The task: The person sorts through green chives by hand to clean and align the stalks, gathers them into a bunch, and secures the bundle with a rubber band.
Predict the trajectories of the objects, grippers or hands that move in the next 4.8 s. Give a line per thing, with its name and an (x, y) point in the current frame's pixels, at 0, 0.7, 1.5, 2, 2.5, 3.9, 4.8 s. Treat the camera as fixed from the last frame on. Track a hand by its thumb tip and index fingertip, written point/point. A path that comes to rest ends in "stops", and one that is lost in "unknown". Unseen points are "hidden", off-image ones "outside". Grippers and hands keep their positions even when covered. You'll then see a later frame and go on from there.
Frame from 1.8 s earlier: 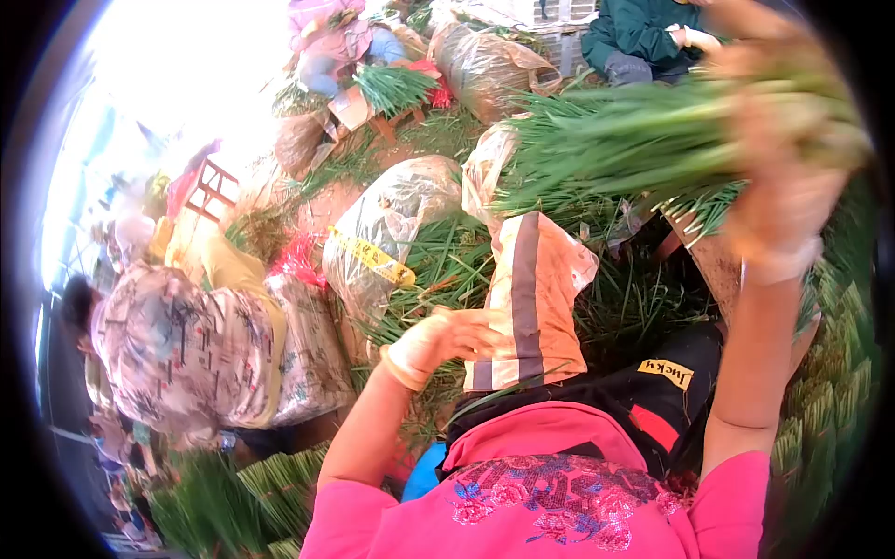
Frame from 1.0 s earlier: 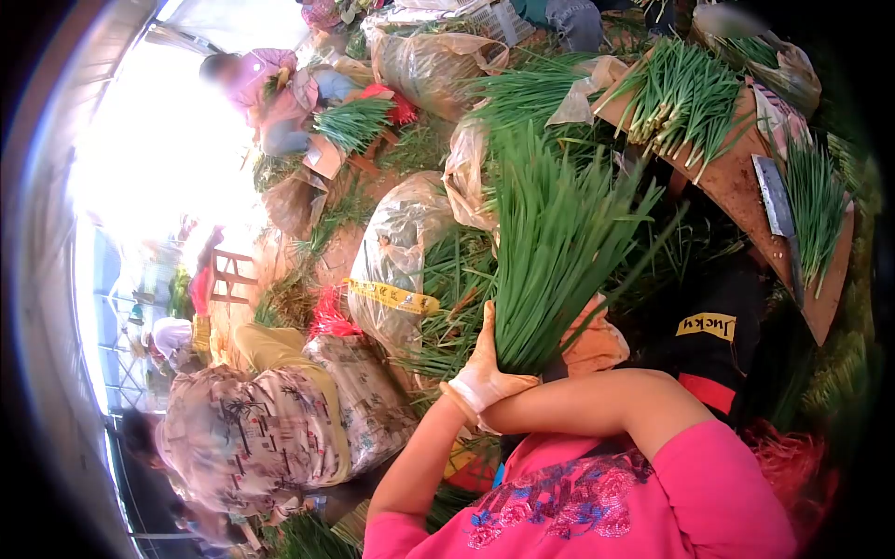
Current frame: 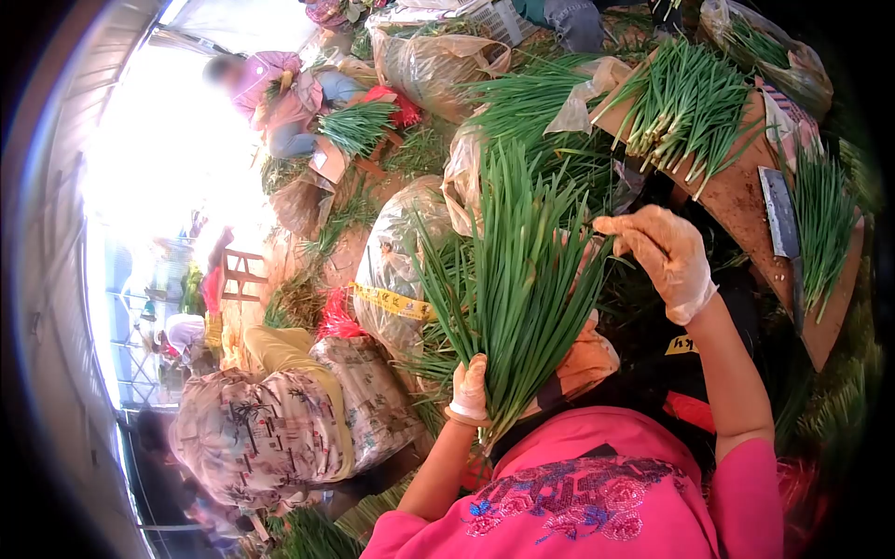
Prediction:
bunch of green chives: (515, 305) (520, 302) (541, 295) (541, 299) (577, 305) (570, 325) (577, 317)
left hand: (481, 359)/(493, 352) (487, 361)/(493, 346) (491, 364)/(495, 350) (498, 362)/(500, 344) (536, 393)/(543, 349) (539, 395)/(561, 356) (540, 397)/(563, 359)
right hand: (624, 240)/(609, 227) (549, 289)/(543, 287) (591, 184)/(582, 190) (584, 183)/(574, 185) (642, 161)/(634, 148) (613, 240)/(616, 248) (637, 234)/(641, 222)

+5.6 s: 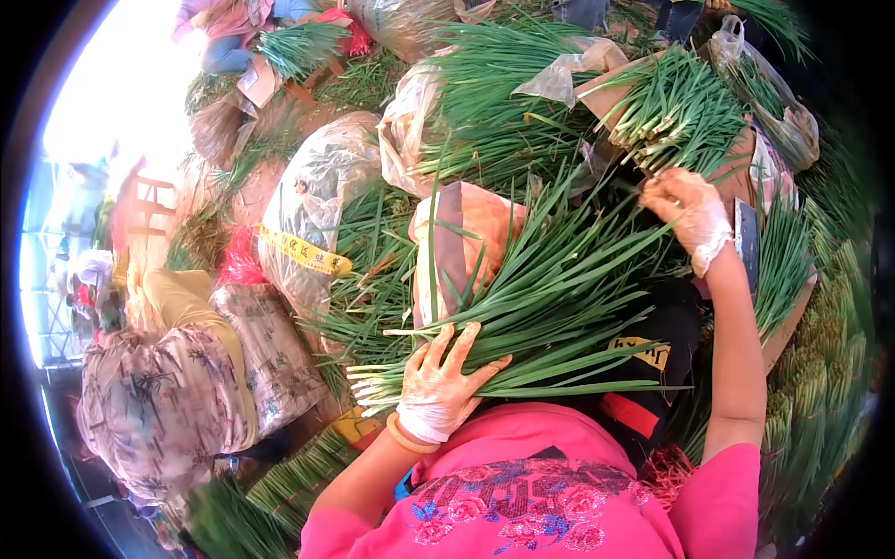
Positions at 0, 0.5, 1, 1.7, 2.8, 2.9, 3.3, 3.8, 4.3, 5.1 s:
bunch of green chives: (529, 310) (529, 311) (525, 307) (514, 306) (513, 314) (511, 314) (509, 314) (508, 314) (504, 316) (497, 286)
left hand: (475, 392)/(505, 359) (474, 392)/(507, 359) (473, 392)/(504, 357) (472, 394)/(503, 358) (472, 391)/(501, 353) (472, 391)/(500, 354) (472, 391)/(500, 354) (471, 391)/(500, 354) (472, 390)/(499, 351) (452, 358)/(454, 324)
right hand: (652, 201)/(654, 194) (605, 258)/(604, 235) (633, 204)/(629, 200) (611, 216)/(603, 209) (588, 270)/(593, 270) (585, 264)/(587, 268) (568, 288)/(580, 276) (582, 280)/(577, 279) (552, 295)/(546, 294) (703, 258)/(700, 244)

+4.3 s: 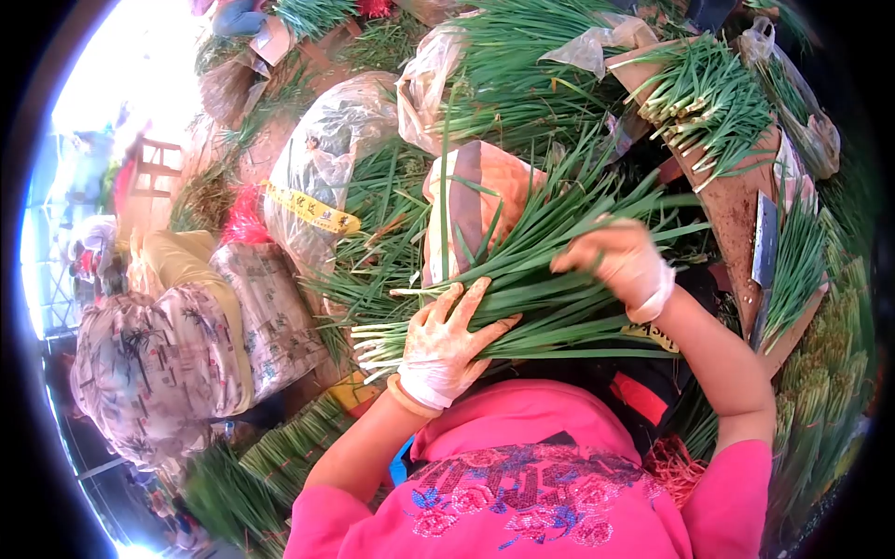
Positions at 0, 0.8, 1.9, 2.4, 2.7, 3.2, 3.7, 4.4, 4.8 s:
bunch of green chives: (523, 279) (518, 247) (518, 248) (516, 240) (515, 235) (512, 232) (497, 226) (510, 226) (504, 237)
left hand: (483, 358)/(516, 317) (464, 321)/(469, 284) (471, 319)/(473, 288) (469, 318)/(471, 286) (468, 319)/(470, 286) (458, 313)/(454, 273) (449, 306)/(450, 273) (483, 340)/(474, 268) (476, 327)/(449, 247)
right hand: (580, 258)/(572, 256) (733, 238)/(730, 224) (589, 125)/(577, 116) (563, 81)/(553, 76) (678, 120)/(667, 94) (707, 114)/(685, 118) (605, 250)/(593, 221) (660, 205)/(663, 175) (583, 320)/(582, 312)

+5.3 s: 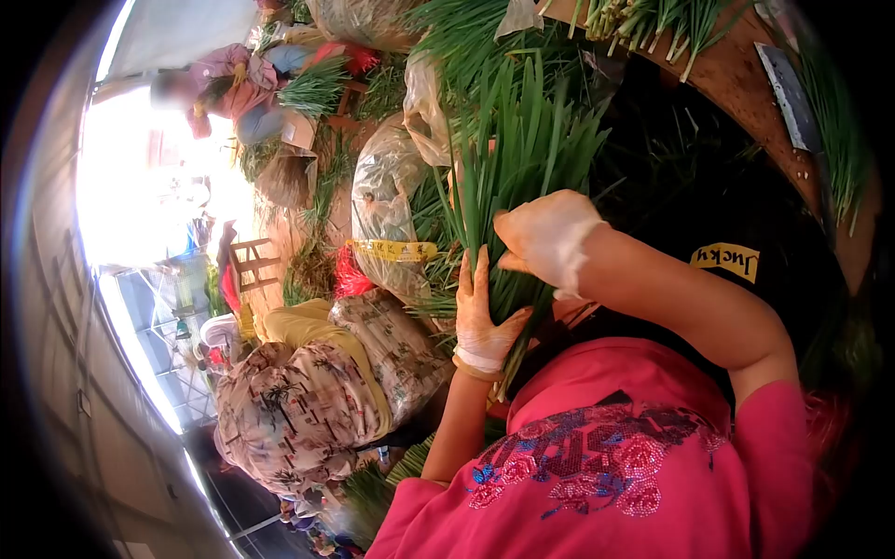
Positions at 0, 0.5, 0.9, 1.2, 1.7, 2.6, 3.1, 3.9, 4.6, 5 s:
bunch of green chives: (515, 203) (503, 223) (507, 228) (506, 230) (510, 227) (514, 220) (515, 220) (510, 233) (518, 227) (504, 215)
left hand: (530, 311)/(481, 248) (488, 293)/(459, 247) (490, 291)/(466, 249) (486, 287)/(469, 251) (491, 284)/(473, 246) (497, 285)/(474, 243) (496, 281)/(472, 243) (504, 277)/(467, 236) (505, 283)/(447, 232) (492, 281)/(439, 225)
right hand: (503, 261)/(516, 238) (658, 146)/(642, 121) (533, 266)/(533, 259) (508, 243)/(517, 241) (511, 269)/(512, 258) (499, 275)/(504, 279) (501, 270)/(505, 271) (513, 297)/(523, 305) (575, 254)/(579, 241) (517, 247)/(522, 223)

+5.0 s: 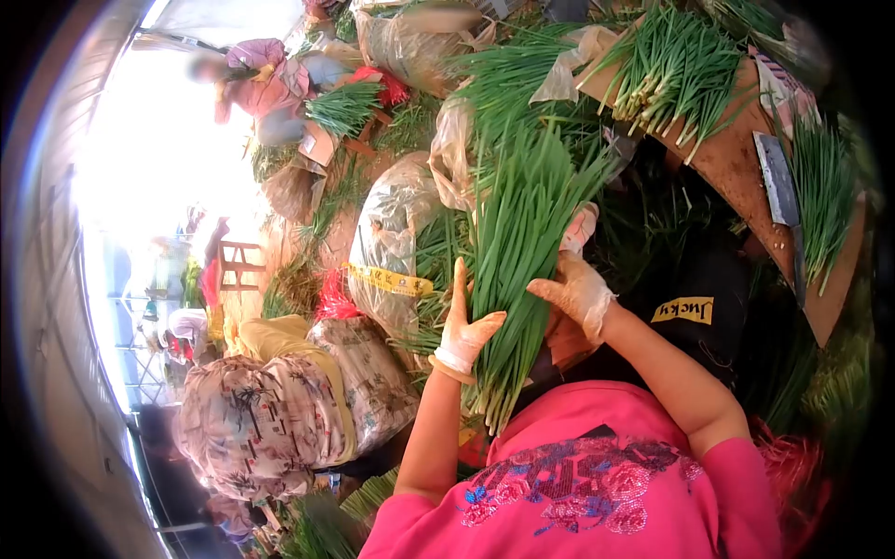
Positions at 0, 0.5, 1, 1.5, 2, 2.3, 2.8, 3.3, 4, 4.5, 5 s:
bunch of green chives: (520, 259) (438, 239) hidden hidden (696, 81) (695, 73) (690, 81) (710, 93) (720, 94) stops
metal cleaver: (780, 193) (780, 193) (780, 193) (780, 193) (780, 193) (780, 193) (779, 171) (808, 180) stops
left hand: (499, 315)/(458, 259) (464, 337)/(448, 292) (732, 83)/outside unknown
right hand: (530, 286)/(532, 268) (430, 328)/(429, 291) outside unknown

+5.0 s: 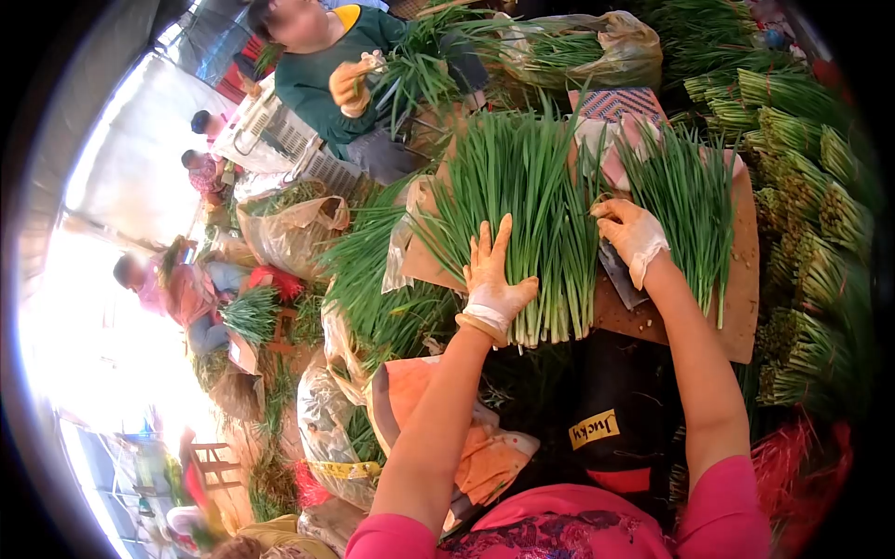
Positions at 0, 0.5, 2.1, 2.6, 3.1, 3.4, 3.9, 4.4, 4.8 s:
metal cleaver: (625, 282) (625, 282) (625, 282) (625, 282) (625, 282) (625, 282) (633, 266) (671, 251) (667, 254)
left hand: (532, 283)/(505, 217) (530, 282)/(503, 216) (542, 280)/(558, 241) (546, 279)/(585, 233) (534, 284)/(576, 267) (538, 291)/(575, 280) (566, 300)/(581, 272) (552, 308)/(576, 289) (510, 272)/(520, 237)
right hand: (602, 222)/(594, 213) (576, 223)/(572, 197) (632, 363)/(642, 373) (564, 348)/(570, 352) (587, 237)/(592, 243) (586, 169)/(584, 178) (660, 322)/(674, 294) (698, 306)/(701, 264) (582, 242)/(592, 231)

